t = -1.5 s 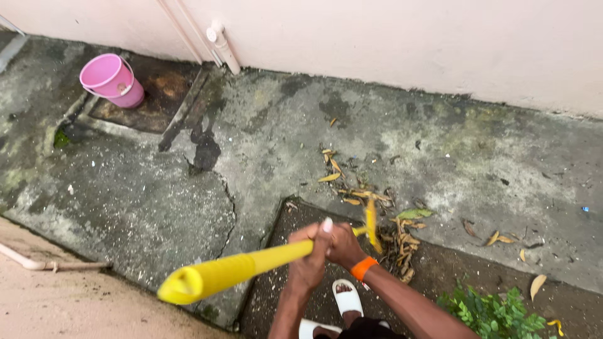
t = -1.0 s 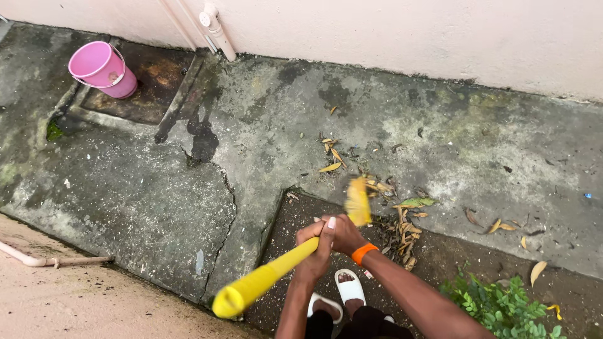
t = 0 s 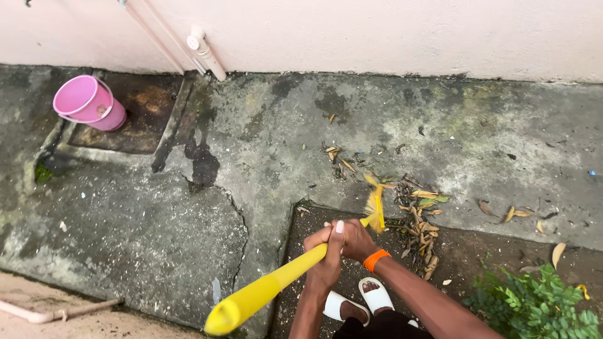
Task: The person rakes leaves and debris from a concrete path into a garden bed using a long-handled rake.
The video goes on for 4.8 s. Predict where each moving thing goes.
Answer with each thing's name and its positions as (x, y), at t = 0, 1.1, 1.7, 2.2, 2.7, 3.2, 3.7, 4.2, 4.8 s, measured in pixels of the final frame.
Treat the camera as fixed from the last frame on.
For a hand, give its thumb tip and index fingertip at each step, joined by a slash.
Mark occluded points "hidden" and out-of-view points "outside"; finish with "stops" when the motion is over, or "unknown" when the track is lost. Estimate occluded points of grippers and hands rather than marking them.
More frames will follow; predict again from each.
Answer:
yellow long-handled broom: (303, 263) (275, 258) (266, 252) (267, 257) (258, 272) (225, 268) (243, 259) (270, 262) (290, 250)
left hand: (339, 227)/(341, 245) (296, 218)/(301, 233) (289, 216)/(303, 227) (291, 224)/(298, 236) (275, 231)/(276, 245) (246, 236)/(248, 253) (270, 230)/(276, 247) (297, 229)/(292, 244) (322, 214)/(321, 230)
right hand: (325, 238)/(331, 235) (281, 226)/(297, 228) (289, 242)/(294, 232) (284, 243)/(287, 238) (257, 239)/(270, 242) (243, 239)/(259, 243) (264, 248)/(271, 243) (278, 246)/(284, 244) (296, 231)/(303, 229)

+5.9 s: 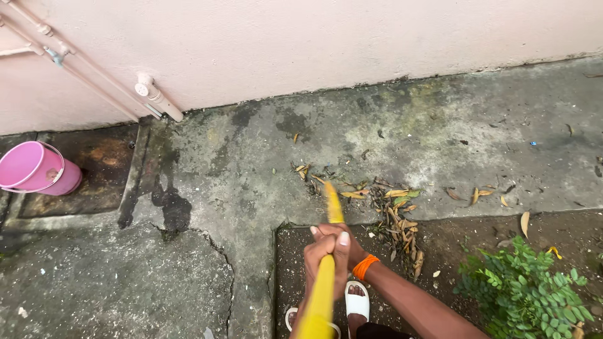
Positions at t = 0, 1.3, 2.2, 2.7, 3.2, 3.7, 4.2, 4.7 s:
yellow long-handled broom: (324, 278) (290, 242) (272, 203) (274, 175) (265, 177) (296, 199) (293, 190) (323, 211)
left hand: (343, 238)/(339, 257) (314, 204)/(313, 220) (302, 168)/(305, 185) (304, 141)/(308, 161) (309, 142)/(318, 163) (323, 160)/(327, 179) (318, 150)/(318, 166) (342, 176)/(337, 191)
right hand: (314, 234)/(326, 242) (305, 219)/(317, 215) (303, 192)/(306, 188) (301, 172)/(305, 171) (311, 175)/(318, 174) (316, 186)/(317, 182) (300, 169)/(311, 168) (317, 191)/(329, 194)

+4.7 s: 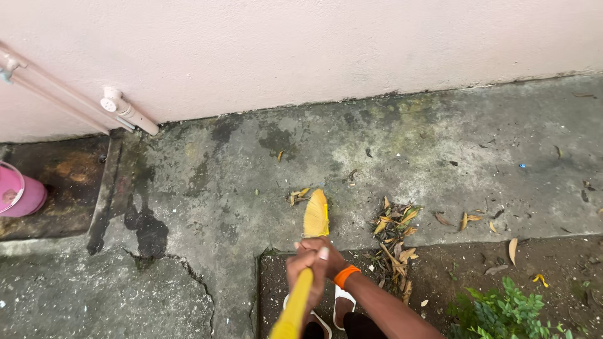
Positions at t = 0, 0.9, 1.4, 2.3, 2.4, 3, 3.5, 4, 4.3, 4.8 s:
yellow long-handled broom: (302, 285) (300, 273) (296, 268) (248, 241) (237, 237) (235, 246) (238, 235) (221, 230) (233, 217) (235, 220)
left hand: (324, 251)/(318, 270) (326, 238)/(322, 257) (330, 230)/(328, 251) (274, 205)/(270, 223) (261, 194)/(254, 217) (256, 213)/(256, 232) (249, 195)/(236, 214) (244, 192)/(248, 210) (244, 176)/(234, 198) (255, 185)/(252, 199)
right hand: (297, 252)/(311, 256) (305, 249)/(317, 245) (312, 240)/(328, 236) (266, 213)/(285, 215) (251, 205)/(269, 207) (255, 223)/(269, 223) (224, 192)/(243, 199) (254, 208)/(267, 208) (227, 177)/(244, 187) (249, 206)/(258, 205)

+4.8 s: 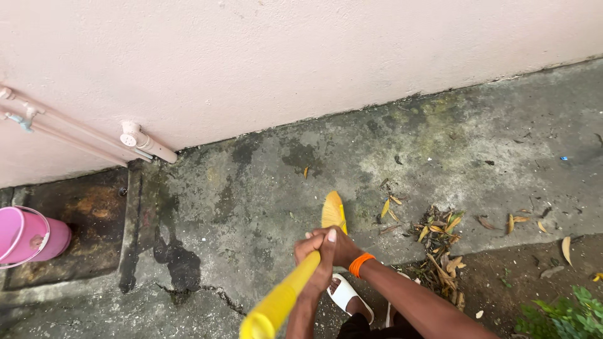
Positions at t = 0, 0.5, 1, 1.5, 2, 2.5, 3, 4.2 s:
yellow long-handled broom: (305, 269) (249, 175) (218, 173) (187, 173) (199, 213) (260, 287) (282, 284) (290, 262)
left hand: (332, 235)/(329, 249) (280, 161)/(286, 186) (245, 155)/(255, 180) (219, 150)/(231, 177) (227, 189)/(240, 201) (277, 257)/(282, 278) (294, 251)/(286, 272) (316, 235)/(320, 259)
right hand: (310, 247)/(319, 244) (285, 258)/(296, 258) (267, 308)/(284, 300) (243, 290)/(259, 272) (233, 226)/(245, 192) (293, 271)/(299, 265) (251, 256)/(271, 255) (336, 251)/(338, 250)

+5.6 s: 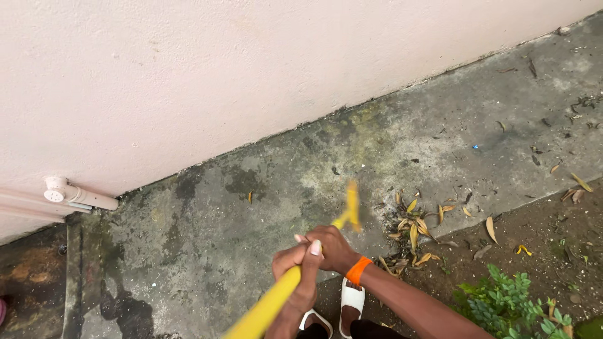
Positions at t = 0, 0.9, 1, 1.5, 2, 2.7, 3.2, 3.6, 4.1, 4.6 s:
yellow long-handled broom: (287, 282) (253, 240) (239, 237) (264, 231) (222, 190) (213, 156) (243, 164) (212, 155) (179, 166) (164, 172)
left hand: (315, 248)/(314, 267) (270, 203)/(277, 219) (253, 195)/(261, 212) (278, 196)/(273, 213) (223, 142)/(221, 164) (242, 122)/(247, 142) (257, 119)/(258, 138) (229, 122)/(236, 141) (169, 117)/(169, 136) (172, 130)/(177, 149)
right hand: (301, 249)/(314, 249) (276, 223)/(276, 213) (251, 208)/(264, 212) (272, 215)/(281, 215) (228, 177)/(239, 180) (265, 167)/(269, 167) (258, 168)/(260, 166) (262, 160)/(262, 161) (171, 167)/(191, 164) (218, 171)/(219, 168)

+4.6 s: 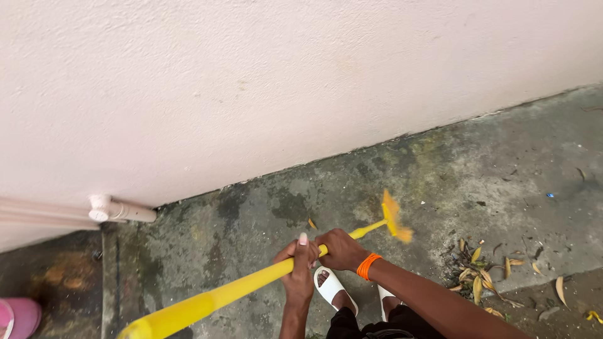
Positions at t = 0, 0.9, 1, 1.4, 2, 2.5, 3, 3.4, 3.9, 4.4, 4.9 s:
yellow long-handled broom: (275, 271) (298, 288) (294, 282) (295, 273) (387, 226) (431, 188) (401, 185) (399, 168) (372, 170) (391, 144) (382, 117)
left hand: (301, 238)/(307, 262) (313, 255)/(305, 275) (310, 250)/(310, 268) (312, 241)/(313, 260) (400, 197)/(386, 212) (451, 159)/(433, 174) (437, 138)/(425, 160) (416, 139)/(403, 156) (402, 131)/(390, 149) (405, 99)/(388, 118) (402, 99)/(393, 112)
right hand: (322, 256)/(322, 253) (299, 266)/(310, 265) (303, 256)/(314, 255) (297, 237)/(311, 238) (356, 201)/(348, 215) (390, 183)/(399, 189) (383, 165)/(396, 174) (397, 151)/(371, 161) (370, 149)/(383, 158) (369, 141)/(352, 151) (362, 153)/(363, 144)

